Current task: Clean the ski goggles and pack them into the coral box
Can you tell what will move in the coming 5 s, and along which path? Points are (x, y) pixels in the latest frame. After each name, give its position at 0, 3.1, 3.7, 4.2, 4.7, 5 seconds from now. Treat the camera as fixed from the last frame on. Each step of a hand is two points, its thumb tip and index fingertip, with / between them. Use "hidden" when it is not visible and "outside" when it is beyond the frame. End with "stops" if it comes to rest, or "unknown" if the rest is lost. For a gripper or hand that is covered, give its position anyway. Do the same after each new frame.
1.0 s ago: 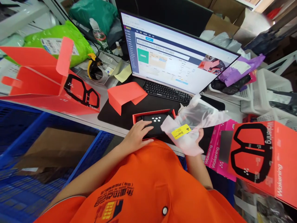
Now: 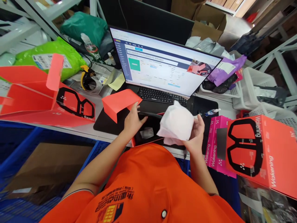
goggles in white translucent bag: (176, 124) (180, 136) (177, 131) (216, 130) (156, 135) (148, 129)
black goggle case: (148, 124) hidden (164, 121) (155, 128) (146, 119) (146, 118)
left hand: (146, 117)/(139, 103) (153, 130)/(154, 131) (157, 125)/(158, 128) (143, 135)/(148, 125) (143, 110)/(141, 116) (143, 113)/(141, 117)
right hand: (177, 136)/(198, 115) (171, 141)/(174, 132) (173, 134)/(169, 129) (208, 135)/(210, 123) (159, 138)/(163, 122) (156, 130)/(155, 118)

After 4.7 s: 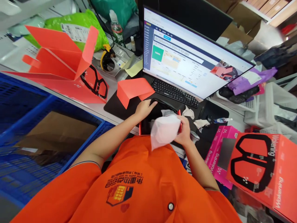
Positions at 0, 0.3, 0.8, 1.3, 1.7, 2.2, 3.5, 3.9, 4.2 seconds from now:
goggles in white translucent bag: (165, 129) (157, 121) (155, 122) hidden hidden hidden hidden hidden hidden
black goggle case: (158, 111) (159, 111) (161, 115) (162, 122) (165, 123) (163, 122) (157, 122) (155, 127) (154, 126)
left hand: (157, 102)/(153, 107) (157, 104)/(153, 108) (155, 108)/(156, 109) (153, 136)/(160, 129) (166, 134)/(172, 118) (163, 130)/(168, 115) (135, 122)/(139, 118) (139, 124)/(141, 123) (140, 125)/(140, 124)
right hand: (168, 132)/(176, 118) (165, 124)/(166, 113) (160, 127)/(158, 115) (183, 119)/(178, 114) (176, 113)/(175, 113) (175, 134)/(174, 136) (142, 126)/(140, 127) (150, 110)/(149, 107) (147, 107)/(146, 108)

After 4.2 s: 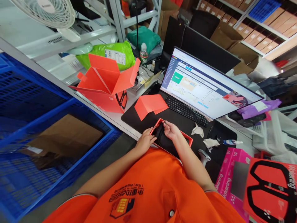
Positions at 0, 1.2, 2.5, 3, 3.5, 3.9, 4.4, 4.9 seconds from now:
folded coral cardboard insert: (150, 105) (149, 98) (184, 133) (177, 137) (177, 140) (175, 138) (173, 138) (172, 137)
left hand: (156, 137)/(156, 137) (135, 105)/(135, 94) (156, 129)/(167, 119) (150, 136)/(163, 126) (153, 138)/(166, 131) (149, 138)/(156, 130) (160, 143)/(166, 129) (167, 145)/(172, 129)
right hand: (164, 121)/(164, 123) (164, 107)/(169, 99) (204, 161)/(209, 146) (194, 161)/(199, 149) (192, 162)/(201, 152) (183, 158)/(194, 146) (177, 155)/(188, 146) (172, 143)/(180, 132)

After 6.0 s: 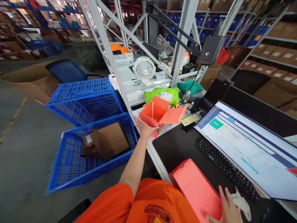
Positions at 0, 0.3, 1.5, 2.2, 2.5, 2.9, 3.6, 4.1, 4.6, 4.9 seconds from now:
coral inner tray: (195, 193) (195, 193) (206, 211) (194, 181) (191, 174) (188, 174) (190, 176) (179, 162) (187, 164) (194, 165)
folded coral cardboard insert: (198, 191) (198, 191) (211, 201) (194, 178) (191, 167) (188, 171) (189, 174) hidden hidden hidden
coral box with goggle print: (155, 116) (158, 112) (153, 134) (160, 142) (159, 141) (157, 144) (156, 144) (157, 145) (157, 144) (164, 145)
left hand: (158, 127)/(136, 115) (159, 123)/(142, 109) (153, 151)/(158, 150) (158, 162)/(163, 167) (160, 164)/(165, 169) (159, 174)/(162, 170) (150, 129)/(149, 133) (149, 131)/(149, 134) (147, 133)/(148, 136) (149, 137)/(147, 137)
right hand: (209, 208)/(221, 186) outside/(218, 203) outside/(227, 197) (206, 209)/(206, 174) (199, 192)/(200, 161) (185, 197)/(188, 165) (212, 190)/(223, 188) (185, 160)/(174, 156) unknown

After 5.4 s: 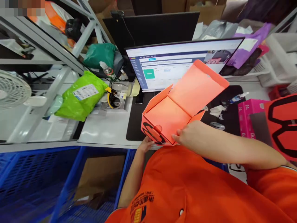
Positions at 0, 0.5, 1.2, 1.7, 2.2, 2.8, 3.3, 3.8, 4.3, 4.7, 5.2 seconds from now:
coral box with goggle print: (166, 119) (173, 123) (171, 127) (173, 123) (172, 126) (172, 128) (171, 128) (171, 127) (174, 125) (174, 122) (175, 122)
left hand: (155, 142)/(155, 135) (155, 135)/(152, 116) (177, 147)/(176, 136) (166, 144)/(169, 140) (170, 144)/(171, 141) (169, 143)/(170, 141) (169, 142)/(166, 137) (168, 141)/(167, 137) (164, 140)/(169, 138) (160, 135)/(168, 135) (164, 137)/(170, 131)
right hand: (183, 139)/(180, 140) (177, 133)/(175, 119) (182, 135)/(178, 122) (174, 139)/(168, 127) (180, 141)/(170, 133) (175, 143)/(165, 135) (173, 141)/(167, 135) (173, 141)/(167, 136) (174, 142)/(169, 137) (166, 138)/(167, 139) (173, 141)/(171, 140)

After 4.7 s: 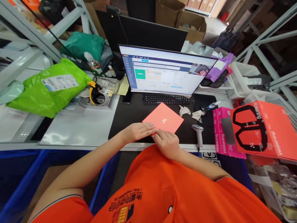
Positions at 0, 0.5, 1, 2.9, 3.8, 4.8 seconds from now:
coral box with goggle print: (163, 121) (165, 121) (167, 123) hidden (135, 138) (134, 134)
gray barcode scanner: (198, 133) (198, 133) (199, 132) (173, 119) (185, 129) (170, 129)
left hand: (149, 133)/(157, 132) (153, 135)/(159, 128) (149, 133)/(177, 118) unknown
right hand: (155, 136)/(155, 137) (161, 139)/(160, 137) (198, 142)/(201, 136) (172, 121)/(167, 119) (182, 134)/(181, 134) (169, 134)/(167, 130)

